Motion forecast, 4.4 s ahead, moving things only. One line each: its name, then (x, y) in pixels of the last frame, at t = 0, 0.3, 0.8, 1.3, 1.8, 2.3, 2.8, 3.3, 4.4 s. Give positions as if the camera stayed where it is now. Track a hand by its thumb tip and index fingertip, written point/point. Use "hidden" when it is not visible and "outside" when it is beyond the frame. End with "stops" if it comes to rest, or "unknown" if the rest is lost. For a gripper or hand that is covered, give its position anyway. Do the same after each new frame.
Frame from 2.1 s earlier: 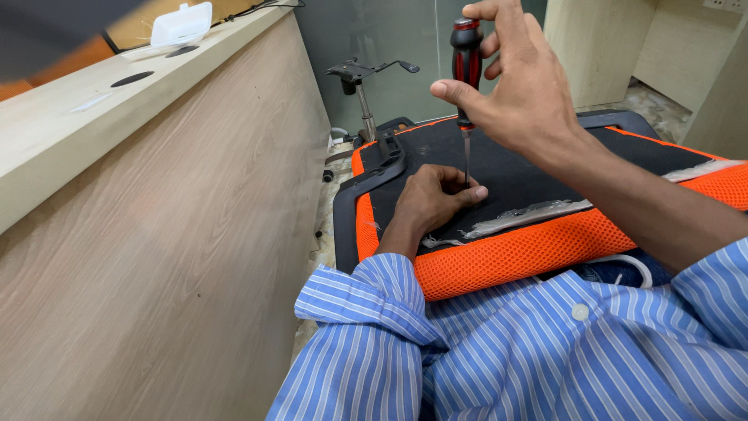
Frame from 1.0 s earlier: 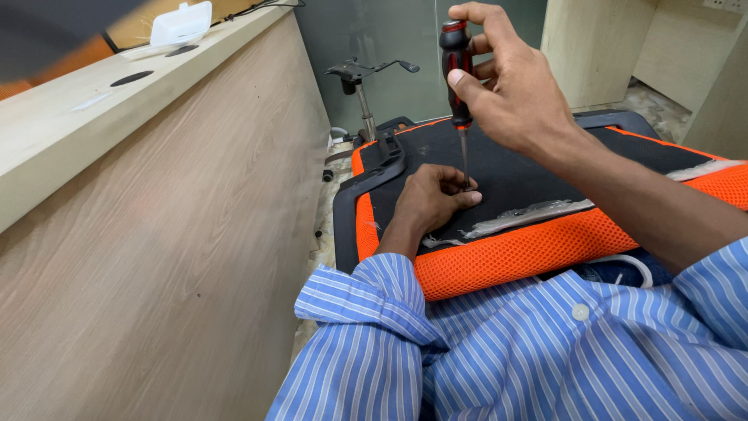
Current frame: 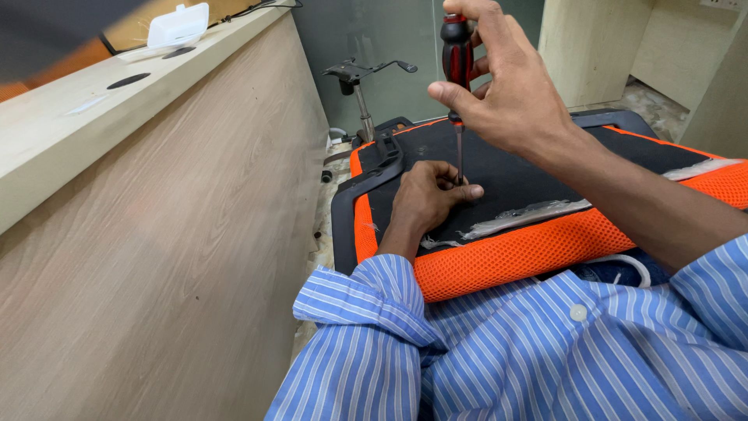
red and black screwdriver: (457, 94) (458, 93) (474, 88) (499, 78) (511, 87) (536, 83) (556, 89) (557, 93) (593, 82)
orange and black chair seat with armrests: (525, 192) (525, 192) (525, 192) (525, 192) (525, 192) (525, 192) (525, 192) (506, 183) (522, 177)
left hand: (483, 195)/(465, 190) (481, 194)/(469, 195) (480, 186)/(472, 195) (467, 178)/(473, 182) (446, 165)/(458, 170) (474, 185)/(467, 182) (519, 177)/(503, 173) (436, 164)/(411, 152) (407, 162)/(376, 173)
right hand: (438, 87)/(453, 7) (453, 84)/(457, 4) (472, 70)/(484, 5) (499, 50)/(532, 27) (510, 58)/(544, 36) (546, 61)/(554, 76) (570, 72)/(580, 93) (569, 71)/(575, 90) (568, 92)/(559, 114)

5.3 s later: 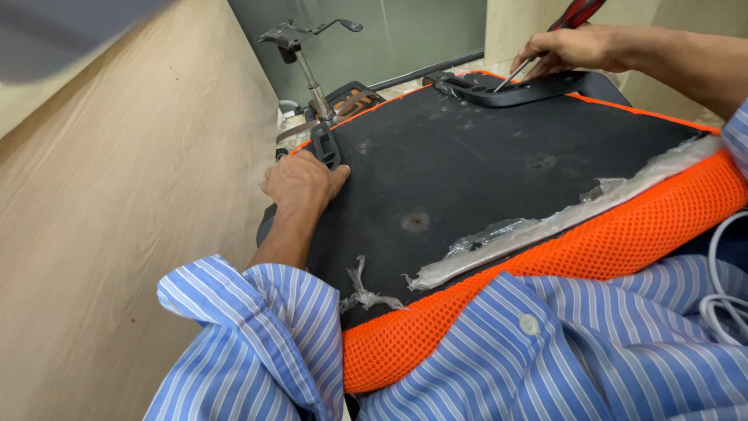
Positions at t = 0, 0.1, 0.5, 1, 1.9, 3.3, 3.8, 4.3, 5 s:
red and black screwdriver: (554, 32) (552, 31) (490, 29) (395, 47) (352, 59) (304, 28) (310, 26) (316, 30) (315, 33)
orange and black chair seat with armrests: (485, 187) (482, 186) (478, 194) (466, 212) (451, 180) (431, 165) stops
left hand: (349, 172)/(307, 171) (347, 170)/(308, 171) (349, 157)/(321, 155) (343, 155)/(333, 147) (357, 130)/(343, 122) (352, 108)/(346, 113) (349, 113)/(341, 108) (347, 120)/(339, 114) (341, 114)/(343, 119)
right hand: (530, 47)/(518, 65) (534, 43)/(520, 60) (465, 34)/(483, 48) (374, 37)/(381, 41) (347, 81)/outside (296, 45)/outside (299, 42)/outside (303, 40)/outside (297, 43)/outside

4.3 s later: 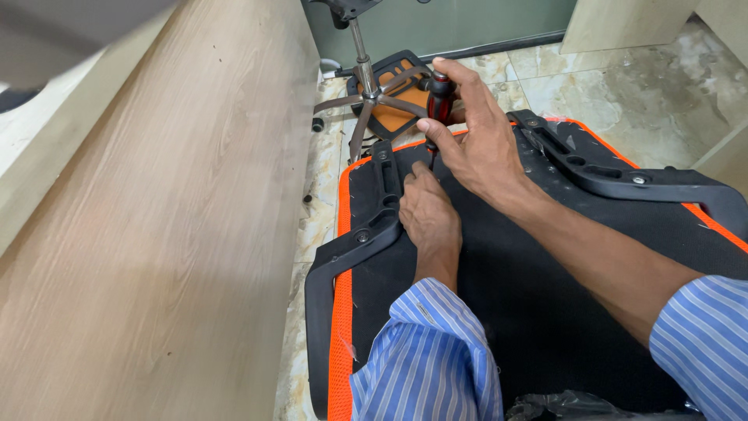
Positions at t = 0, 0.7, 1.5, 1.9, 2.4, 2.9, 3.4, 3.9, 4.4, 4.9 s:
red and black screwdriver: (437, 117) (434, 117) (416, 113) (420, 113) (421, 112) (422, 109) (427, 114) (433, 118) stops
right hand: (419, 123)/(439, 59) (408, 120)/(432, 57) (404, 110)/(400, 58) (400, 111)/(408, 64) (405, 110)/(410, 59) (408, 104)/(414, 57) (403, 116)/(427, 65) (411, 125)/(435, 69) (421, 123)/(440, 71) (424, 122)/(441, 73)

